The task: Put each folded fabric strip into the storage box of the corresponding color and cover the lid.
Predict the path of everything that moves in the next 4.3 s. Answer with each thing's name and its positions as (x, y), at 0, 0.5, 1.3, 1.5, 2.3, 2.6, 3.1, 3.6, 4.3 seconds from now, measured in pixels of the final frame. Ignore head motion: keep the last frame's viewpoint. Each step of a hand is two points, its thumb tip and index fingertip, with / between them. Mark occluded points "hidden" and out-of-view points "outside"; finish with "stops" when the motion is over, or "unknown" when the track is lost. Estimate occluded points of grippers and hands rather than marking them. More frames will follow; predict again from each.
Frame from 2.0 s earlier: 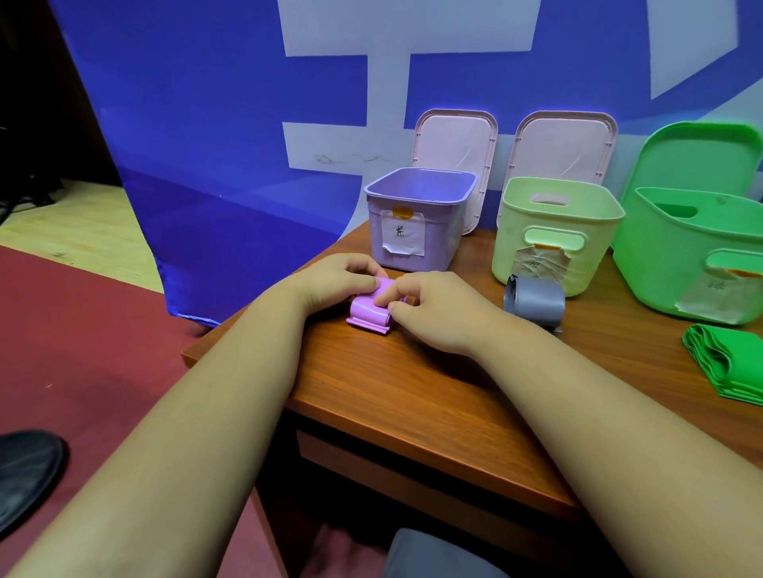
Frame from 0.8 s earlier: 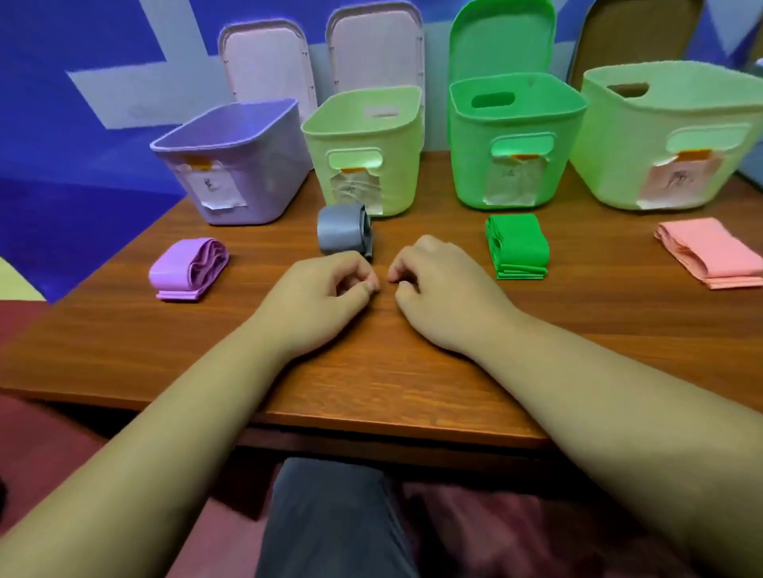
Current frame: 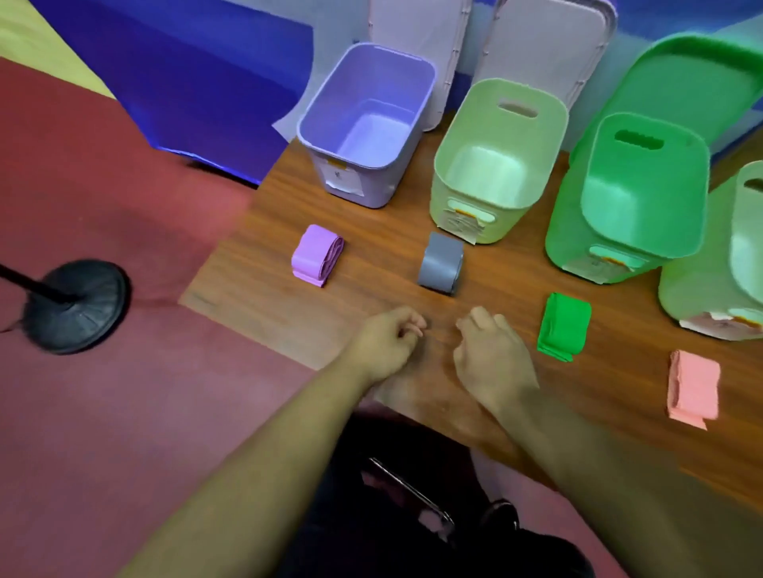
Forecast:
purple folded fabric strip: (317, 254) (317, 254) (305, 214) (320, 142) (348, 164) (349, 159) (356, 156) stops
gray folded fabric strip: (441, 263) (441, 263) (441, 263) (441, 263) (441, 263) (441, 263) (441, 263) (442, 266) (455, 193)
left hand: (412, 337)/(421, 335) (275, 262)/(284, 262) (305, 232)/(308, 220) (315, 163)/(317, 160) (310, 145)/(312, 140) (305, 144)/(314, 136) (388, 229)/(397, 228) (438, 252)/(445, 240) (450, 174)/(458, 154)
right hand: (464, 347)/(465, 335) (346, 268)/(358, 282) (302, 220)/(303, 196) (318, 142)/(321, 117) (354, 150)/(365, 152) (363, 137)/(367, 132) (429, 168)/(421, 178) (456, 275)/(458, 282) (455, 196)/(461, 200)

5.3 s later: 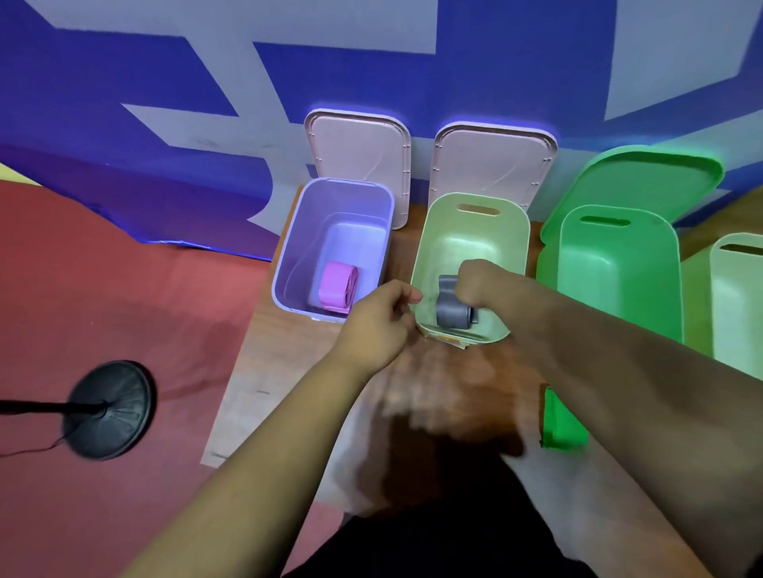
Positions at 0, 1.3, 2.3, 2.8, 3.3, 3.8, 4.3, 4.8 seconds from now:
green folded fabric strip: (561, 423) (561, 423) (579, 432) (630, 429) (688, 333) (574, 323) (575, 322) (580, 321)
left hand: (400, 315)/(413, 303) (513, 426)/(520, 432) (557, 432)/(560, 408) (600, 437)/(611, 407) (608, 361)/(604, 339) (578, 369)/(595, 355) (576, 361)/(597, 351) (658, 435)/(679, 448)
right hand: (466, 286)/(471, 297) (621, 419)/(625, 445) (599, 442)/(600, 415) (653, 438)/(644, 414) (705, 327)/(703, 310) (603, 317)/(583, 294) (603, 308)/(592, 289) (762, 345)/(742, 346)

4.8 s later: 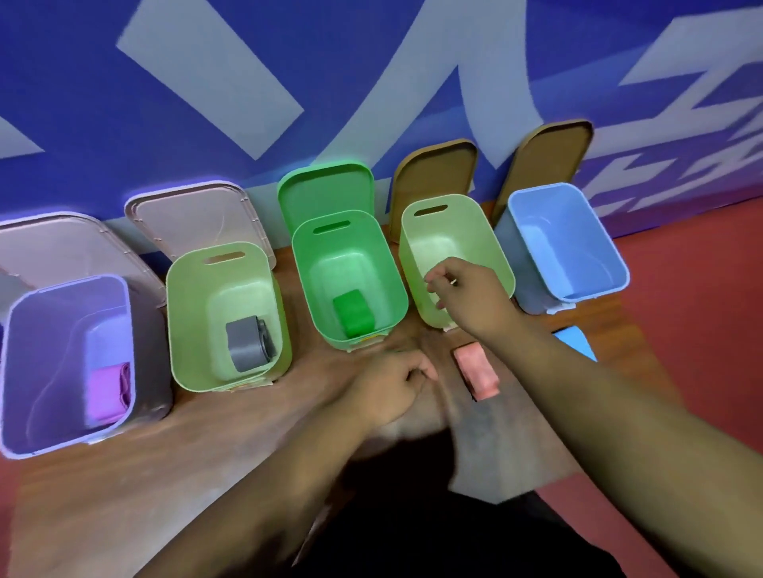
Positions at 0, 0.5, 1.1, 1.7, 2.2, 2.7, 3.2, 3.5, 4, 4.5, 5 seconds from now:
pink folded fabric strip: (476, 371) (476, 371) (506, 372) (520, 274) (459, 291) (450, 294) (460, 293) stops
blue folded fabric strip: (575, 342) (575, 342) (575, 342) (575, 342) (575, 342) (575, 342) (575, 342) (575, 342) (589, 358) (612, 356) (639, 266)
left hand: (416, 376)/(431, 378) (464, 364)/(457, 348) (494, 373)/(493, 362) (472, 319)/(475, 305) (459, 325)/(465, 311) (448, 323)/(460, 311) (474, 322)/(488, 317) (551, 346)/(558, 346) (573, 350)/(558, 335) (596, 359)/(592, 340) (588, 297)/(590, 279)
right hand: (437, 279)/(430, 285) (505, 343)/(494, 346) (515, 369)/(501, 355) (527, 268)/(524, 260) (472, 278)/(463, 273) (459, 282)/(454, 276) (486, 258)/(475, 265) (571, 281)/(562, 286) (622, 346)/(616, 351) (627, 350)/(610, 338) (637, 251)/(634, 243)

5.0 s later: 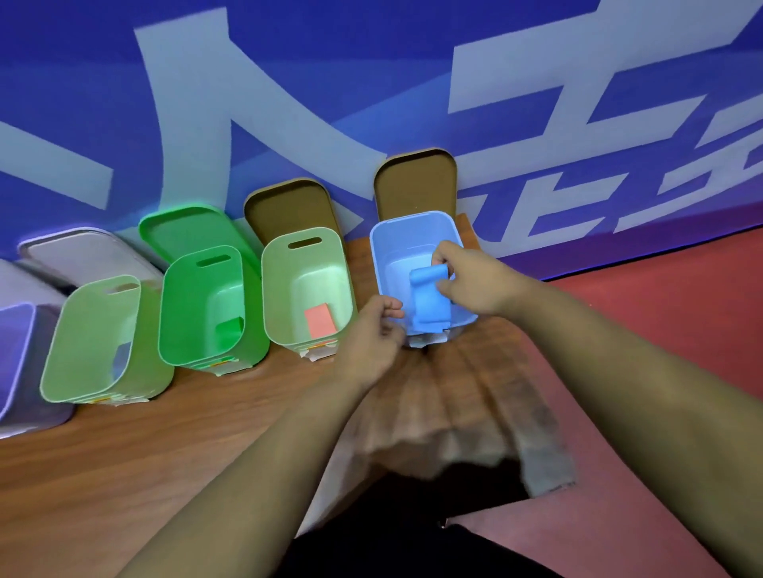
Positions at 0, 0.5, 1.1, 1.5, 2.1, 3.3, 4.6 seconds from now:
blue folded fabric strip: (430, 297) (418, 308) (427, 311) stops
large brown lid: (416, 186) (416, 186) (416, 186) (416, 186) (409, 174) (418, 272) (402, 271)
left hand: (396, 329)/(400, 310) (387, 329)/(400, 321) (389, 304)/(400, 301) (379, 212)/(380, 203) (379, 172)/(371, 170) (403, 335)/(396, 315) (361, 315)/(352, 299)
right hand: (447, 280)/(442, 272) (433, 289)/(422, 281) (429, 277)/(429, 275) (436, 194)/(432, 199) (438, 151)/(450, 155) (463, 308)/(464, 272) (419, 275)/(429, 254)

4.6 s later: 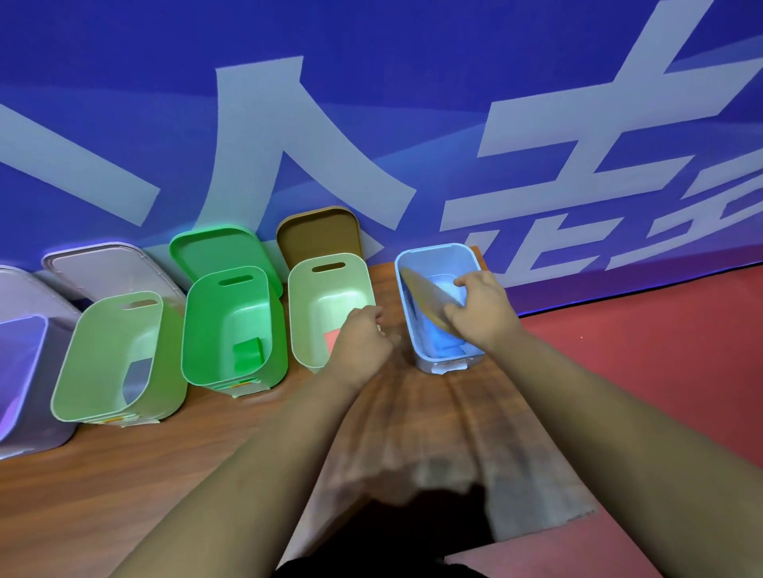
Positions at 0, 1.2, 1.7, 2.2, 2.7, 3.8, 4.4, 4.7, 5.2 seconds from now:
large brown lid: (429, 299) (443, 298) stops
small brown lid: (318, 236) (318, 236) (318, 236) (318, 236) (318, 236) (318, 236) (318, 232) (317, 231) (317, 269)
left hand: (393, 340)/(384, 324) (411, 334)/(403, 321) (422, 348)/(412, 349) (426, 348)/(415, 353) (426, 347)/(413, 351) (381, 314)/(374, 307) (283, 246)/(274, 245) (285, 244)/(273, 227) (301, 318)/(286, 287)
right hand: (450, 304)/(456, 285) (496, 308)/(495, 307) (503, 327)/(486, 308) (502, 323)/(485, 299) (506, 320)/(486, 298) (467, 286)/(466, 281) (347, 230)/(350, 210) (343, 224)/(341, 203) (358, 291)/(354, 276)

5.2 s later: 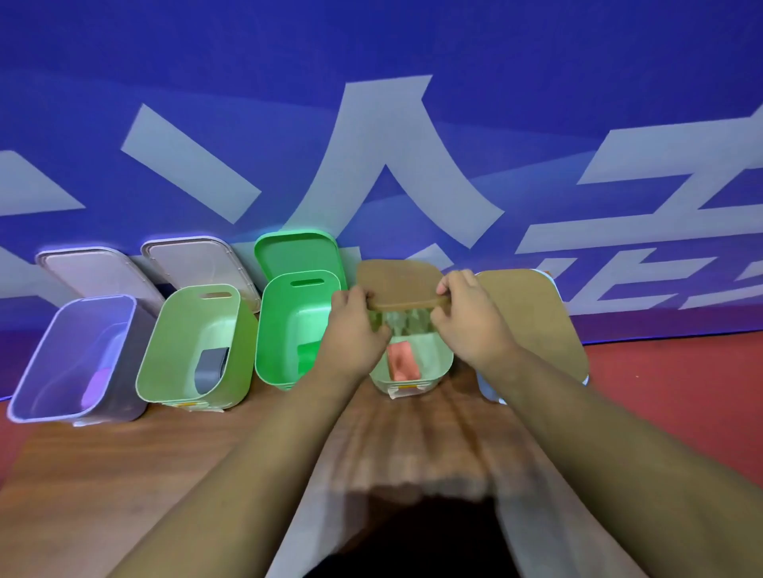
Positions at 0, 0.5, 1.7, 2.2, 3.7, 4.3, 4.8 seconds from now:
small brown lid: (401, 285) (407, 323) (402, 326) stops
green lid: (298, 254) (298, 254) (298, 254) (298, 254) (304, 265) (301, 316) (300, 338)
left hand: (384, 333)/(371, 300) (391, 389)/(377, 368) (386, 385)/(374, 374) (378, 355)/(366, 329) (262, 259)/(267, 252) (274, 379)/(272, 359) (268, 413)/(278, 382)
right hand: (442, 312)/(440, 296) (448, 381)/(435, 353) (432, 388)/(426, 353) (423, 353)/(421, 331) (309, 255)/(310, 250) (324, 371)/(318, 354) (328, 403)/(323, 373)

